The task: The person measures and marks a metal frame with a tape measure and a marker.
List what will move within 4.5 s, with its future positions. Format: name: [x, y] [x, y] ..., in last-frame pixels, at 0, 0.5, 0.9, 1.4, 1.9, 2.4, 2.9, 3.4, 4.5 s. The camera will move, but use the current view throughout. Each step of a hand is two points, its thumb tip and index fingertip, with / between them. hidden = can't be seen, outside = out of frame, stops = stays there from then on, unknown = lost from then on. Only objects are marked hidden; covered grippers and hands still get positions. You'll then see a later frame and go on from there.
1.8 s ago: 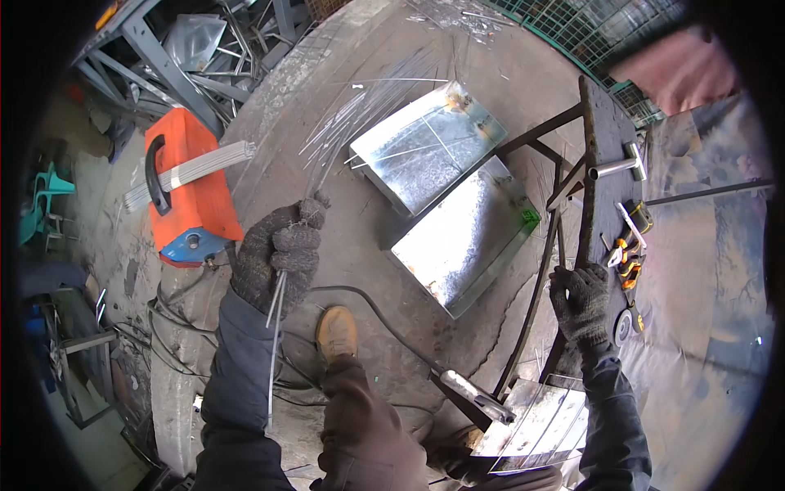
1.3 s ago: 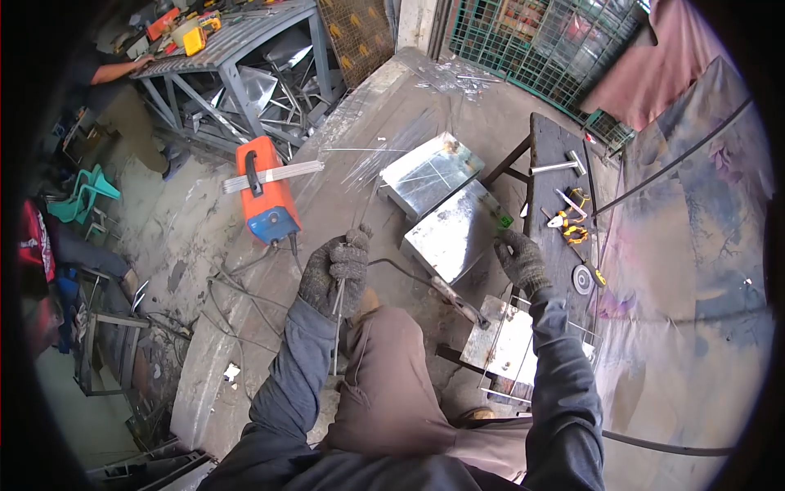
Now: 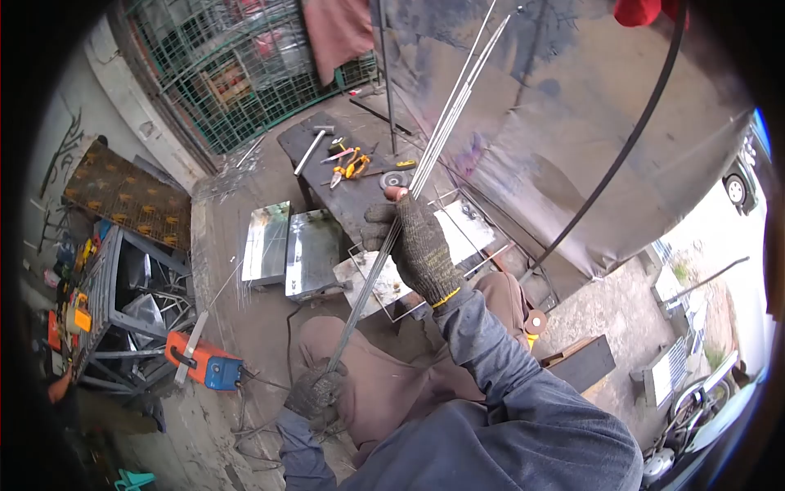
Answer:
small bundle of thin metal rods: [400, 223] [453, 223] [442, 242] [403, 258] [377, 313] [290, 296] [223, 286] [292, 272] [289, 266]
pair of thin metal rods: hidden hidden hidden [458, 248] [441, 282] [448, 284] [583, 229] [481, 173] [418, 233]
left hand: [334, 375]/[341, 371] [371, 333]/[374, 323] [363, 339]/[364, 331] [358, 334]/[356, 322] [381, 335]/[377, 316] [292, 333]/[286, 320] [255, 386]/[246, 375] [296, 355]/[299, 354] [293, 362]/[297, 361]
right hand: [404, 192]/[381, 195] [416, 263]/[405, 263] [430, 267]/[418, 274] [451, 250]/[438, 250] [443, 249]/[433, 246] [498, 238]/[490, 228] [599, 162]/[592, 147] [466, 175]/[461, 173] [411, 238]/[408, 231]

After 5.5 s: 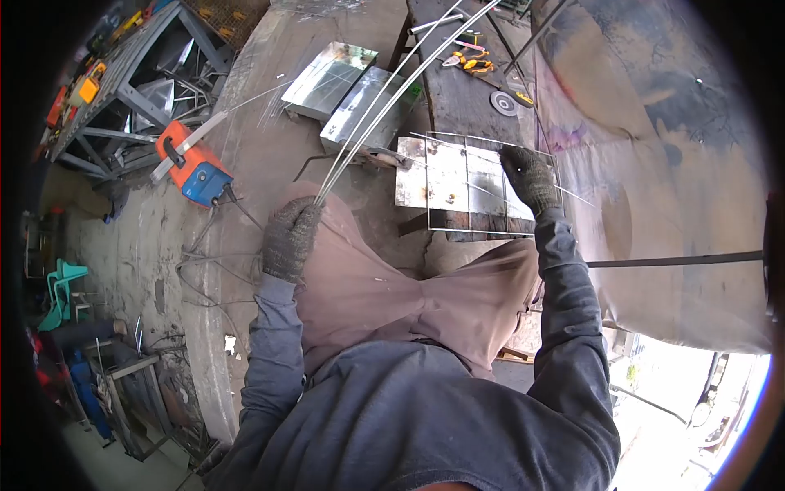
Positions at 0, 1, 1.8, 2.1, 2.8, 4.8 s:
small bundle of thin metal rods: [359, 139] [305, 130] [277, 74] [293, 91] [305, 131] [331, 87]
pair of thin metal rods: [509, 179] [493, 187] stops
left hand: [311, 211]/[316, 207] [273, 47]/[277, 36] [266, 57]/[265, 48] [282, 66]/[279, 57] [284, 99]/[289, 94] [335, 85]/[332, 84]
right hand: [503, 161]/[502, 153] [395, 247]/[378, 239] [414, 283]/[411, 293] [422, 283]/[414, 286] [411, 292]/[406, 286] [537, 270]/[531, 273]

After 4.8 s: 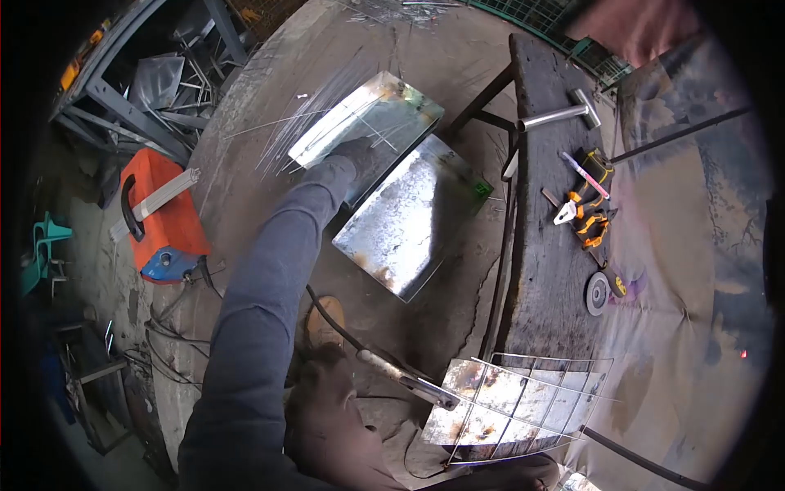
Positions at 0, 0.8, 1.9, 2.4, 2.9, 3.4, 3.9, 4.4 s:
small bundle of thin metal rods: [365, 150] [356, 132] [371, 131] stops
left hand: [372, 149]/[368, 142] [363, 138]/[363, 123] [326, 255]/[326, 250] [268, 98]/[261, 91] [278, 126]/[274, 130] [271, 149]/[268, 150] [285, 160]/[270, 158] [295, 164]/[287, 164]
right hand: [534, 490]/[529, 483] [552, 462]/[541, 457] [481, 230]/[480, 209] [471, 214]/[472, 203] [467, 220]/[468, 213] stops

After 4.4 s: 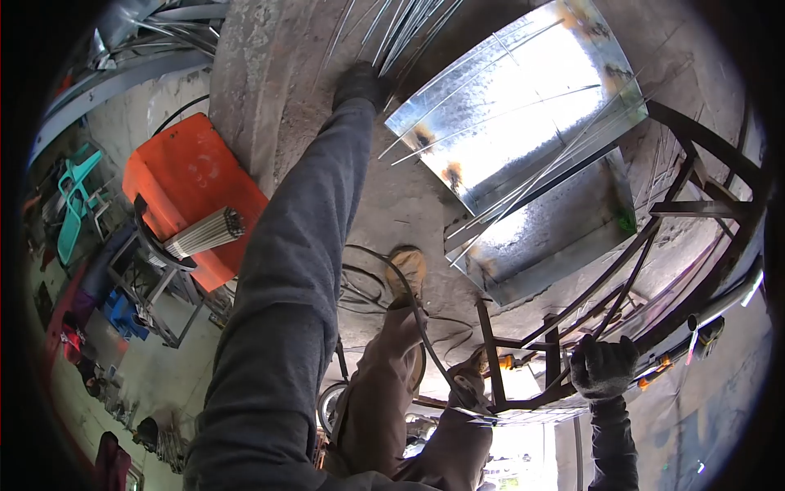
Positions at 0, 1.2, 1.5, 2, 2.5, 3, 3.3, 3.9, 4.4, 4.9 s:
large bundle of thin metal rods: [407, 27] [415, 29] [404, 29] [403, 25] [405, 26] outside [448, 67] outside outside [497, 468]
left hand: [387, 82]/[373, 75] [384, 73]/[373, 69] [379, 69]/[360, 61] [380, 67]/[361, 62] [376, 72]/[358, 64] [370, 43]/[362, 52] [336, 199]/[364, 225] outside/[445, 487] outside/[455, 490] [438, 463]/[439, 455]
right hand: [582, 349]/[590, 339] [585, 348]/[592, 337] [583, 347]/[592, 337] [585, 348]/[593, 337] [585, 348]/[594, 337] [589, 355]/[598, 351] [590, 359]/[597, 356] outside/[579, 486] [557, 489]/outside [514, 465]/[509, 465]

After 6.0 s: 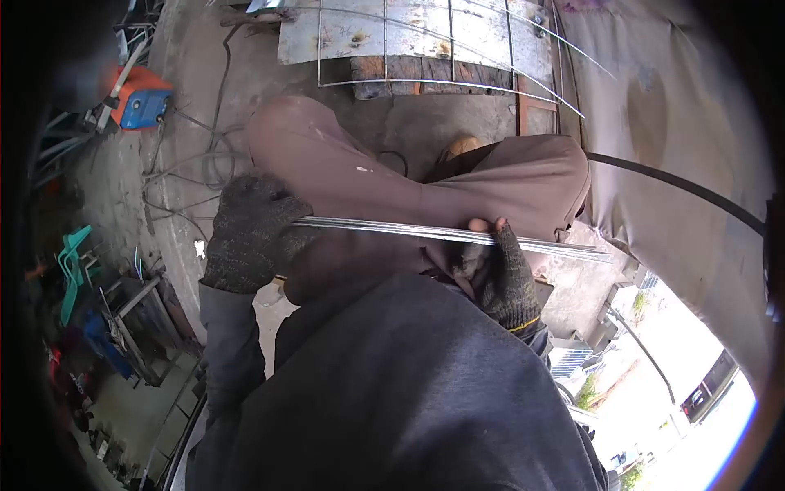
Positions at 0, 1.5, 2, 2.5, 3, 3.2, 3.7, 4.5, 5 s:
single thin metal rod: hidden [511, 76] [475, 62] [446, 71] [380, 98] [382, 93] [402, 78] [430, 81] [431, 82]
left hand: [305, 236]/[301, 208] [362, 185]/[363, 172] [361, 181]/[358, 165] [333, 126]/[332, 114] [263, 94]/[277, 86] [253, 93]/[266, 82] [267, 70]/[281, 60] [294, 67]/[306, 68] [334, 66]/[336, 67]
right hand: [506, 224]/[479, 230] [539, 91]/[538, 78] [528, 75]/[530, 65] [515, 92]/[512, 74] [471, 120]/[468, 99] [476, 120]/[474, 94] [494, 105]/[486, 84] [515, 88]/[516, 80] [511, 88]/[514, 79]

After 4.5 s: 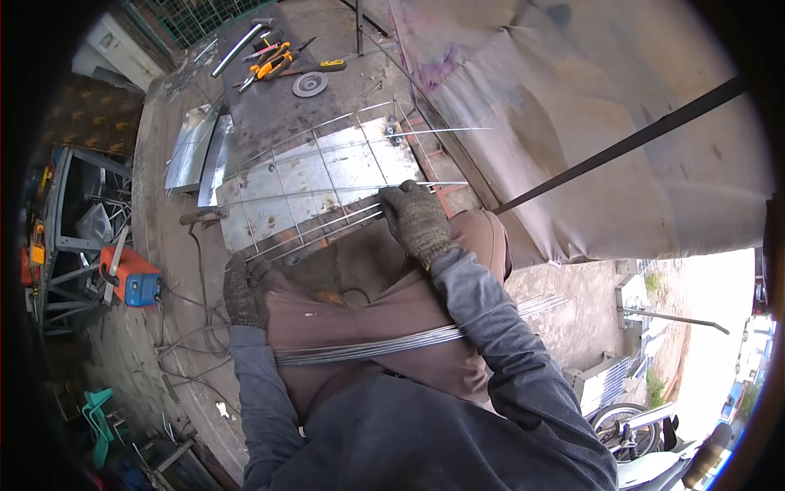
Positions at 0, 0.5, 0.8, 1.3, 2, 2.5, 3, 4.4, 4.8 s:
single thin metal rod: [325, 234] [325, 235] [328, 233] [326, 236] [334, 232] [349, 226] [366, 215] [354, 217] [354, 219]
left hand: [235, 257]/[245, 254] [259, 250]/[264, 248] [281, 235]/[296, 244] [311, 261]/[306, 253] [331, 261]/[297, 232] [323, 262]/[297, 233] [321, 265]/[294, 234] [253, 242]/[249, 239] [255, 240]/[250, 238]
right hand: [386, 205]/[386, 198] [382, 207]/[383, 199] [378, 207]/[378, 199] [376, 209]/[375, 202] [378, 208]/[376, 200] [409, 179]/[410, 170] [483, 165]/[480, 177] [476, 181]/[476, 170] [472, 184]/[473, 175]

